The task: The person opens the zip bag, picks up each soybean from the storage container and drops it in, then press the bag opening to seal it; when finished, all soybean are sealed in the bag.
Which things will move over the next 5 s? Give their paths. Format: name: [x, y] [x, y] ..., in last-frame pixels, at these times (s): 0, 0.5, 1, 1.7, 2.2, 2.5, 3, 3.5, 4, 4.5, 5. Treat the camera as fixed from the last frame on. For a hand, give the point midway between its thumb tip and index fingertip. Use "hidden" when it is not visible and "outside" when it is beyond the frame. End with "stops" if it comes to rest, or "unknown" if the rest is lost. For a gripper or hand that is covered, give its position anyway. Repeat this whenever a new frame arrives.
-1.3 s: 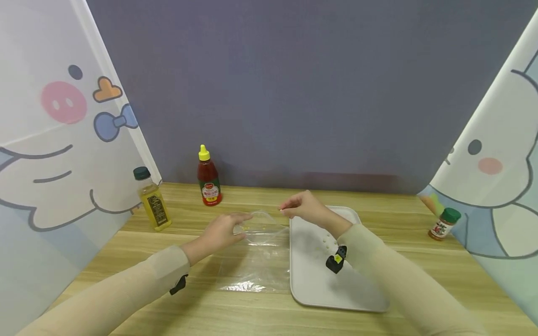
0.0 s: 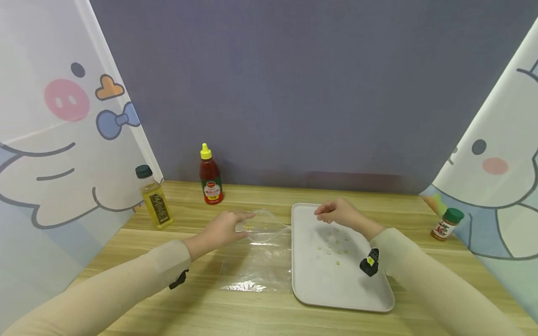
soybean: hidden [337, 234] [338, 231] [334, 219] [310, 210] [290, 210] [267, 214] hidden hidden hidden hidden
right hand: [318, 219] [341, 233] [340, 235] [335, 222] [311, 213] [288, 213] [266, 219] [284, 213] [321, 217] [332, 235] [332, 239]

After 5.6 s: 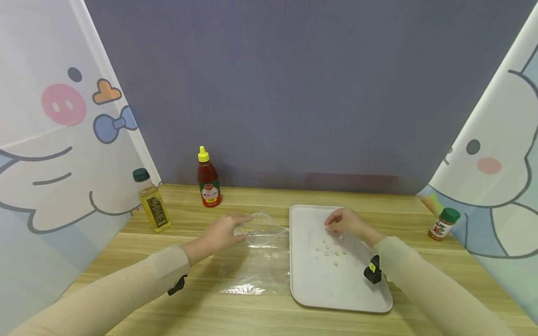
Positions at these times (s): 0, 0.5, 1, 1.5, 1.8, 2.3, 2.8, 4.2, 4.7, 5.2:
soybean: [325, 225] [299, 215] [270, 217] hidden hidden hidden hidden hidden hidden hidden
soybean: hidden hidden hidden hidden hidden [344, 240] [344, 240] [343, 235] [327, 217] [288, 214]
right hand: [328, 231] [301, 218] [268, 220] [269, 217] [288, 214] [327, 220] [347, 240] [346, 240] [329, 222] [287, 218]

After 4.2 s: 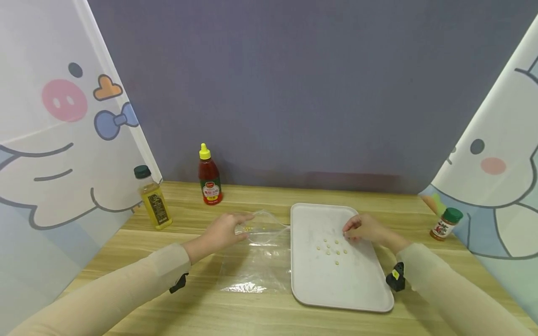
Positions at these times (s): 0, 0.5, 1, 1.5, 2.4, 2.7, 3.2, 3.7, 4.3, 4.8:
soybean: [345, 234] [329, 216] [289, 213] [266, 219] hidden hidden hidden hidden hidden hidden
soybean: [324, 240] [324, 240] hidden hidden hidden hidden [324, 238] [323, 227] [292, 213] [269, 215]
right hand: [347, 239] [330, 221] [288, 217] [265, 224] [317, 225] [325, 237] [326, 243] [325, 233] [291, 219] [268, 220]

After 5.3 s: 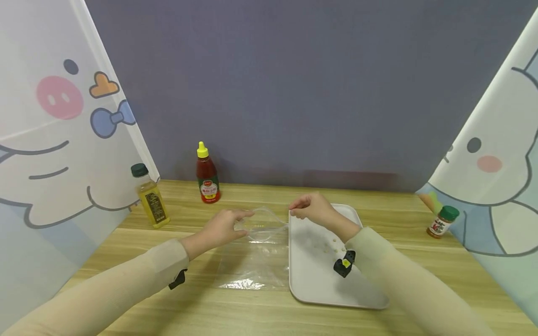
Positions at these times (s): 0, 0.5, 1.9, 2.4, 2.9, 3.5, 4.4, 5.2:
soybean: hidden [334, 240] [325, 220] [299, 209] [269, 212] hidden hidden hidden
right hand: [290, 214] [328, 225] [328, 226] [301, 214] [268, 215] [284, 215] [326, 239] [329, 246]

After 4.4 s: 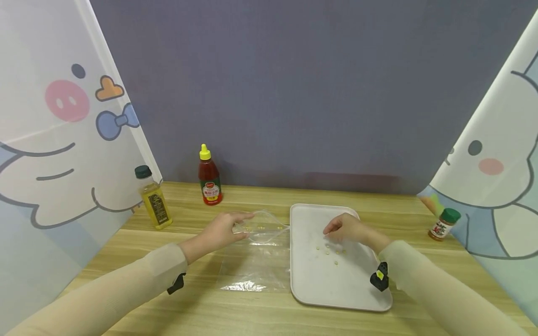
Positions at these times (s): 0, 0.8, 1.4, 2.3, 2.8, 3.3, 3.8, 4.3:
soybean: [327, 245] [327, 242] [320, 217] [278, 215] [271, 218] hidden hidden hidden
right hand: [327, 241] [330, 248] [321, 222] [276, 220] [269, 224] [293, 221] [314, 240] [318, 252]

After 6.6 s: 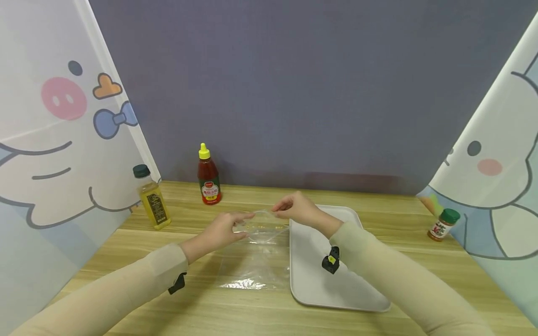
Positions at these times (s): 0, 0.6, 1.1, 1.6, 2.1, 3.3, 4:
soybean: [344, 253] [344, 253] [344, 253] [344, 252] [343, 251] [313, 214] [271, 217]
right hand: [273, 216] [311, 223] [339, 242] [347, 257] [346, 259] [314, 220] [269, 222]

